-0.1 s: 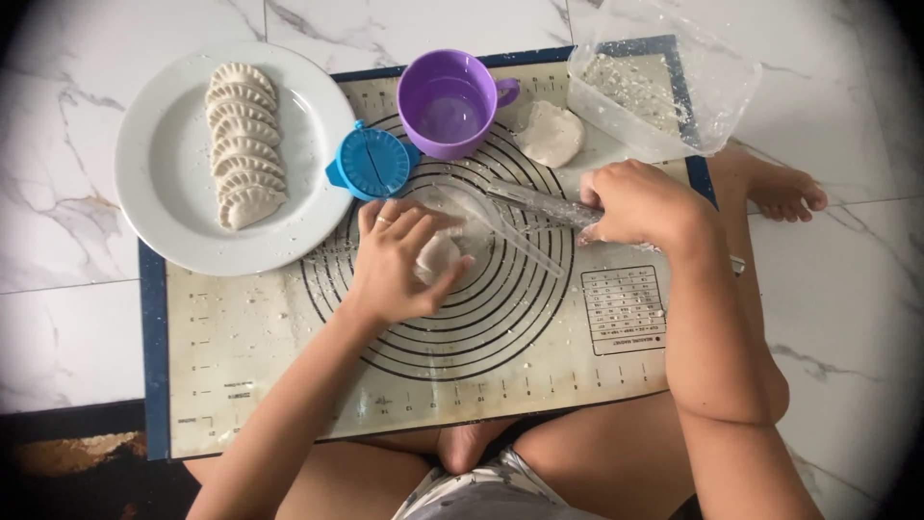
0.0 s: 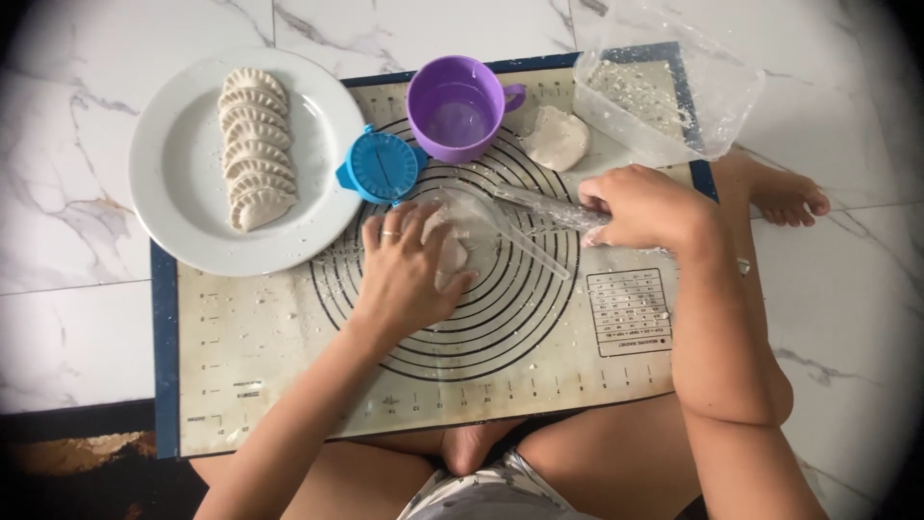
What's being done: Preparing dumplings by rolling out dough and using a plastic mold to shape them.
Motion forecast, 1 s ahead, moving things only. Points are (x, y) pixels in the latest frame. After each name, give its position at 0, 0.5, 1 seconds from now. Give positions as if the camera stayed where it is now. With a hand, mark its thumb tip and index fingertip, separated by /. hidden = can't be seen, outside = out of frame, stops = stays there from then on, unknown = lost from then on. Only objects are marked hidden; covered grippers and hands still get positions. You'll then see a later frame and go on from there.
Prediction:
metal rolling pin: (592, 220) (544, 212) (530, 179)
clear plastic sheet: (495, 228) (495, 228) (502, 208)
left hand: (468, 278)/(448, 226) (482, 279)/(459, 249) (535, 284)/(511, 218)
right hand: (594, 243)/(600, 220) (562, 232)/(545, 206) (552, 199)/(537, 170)

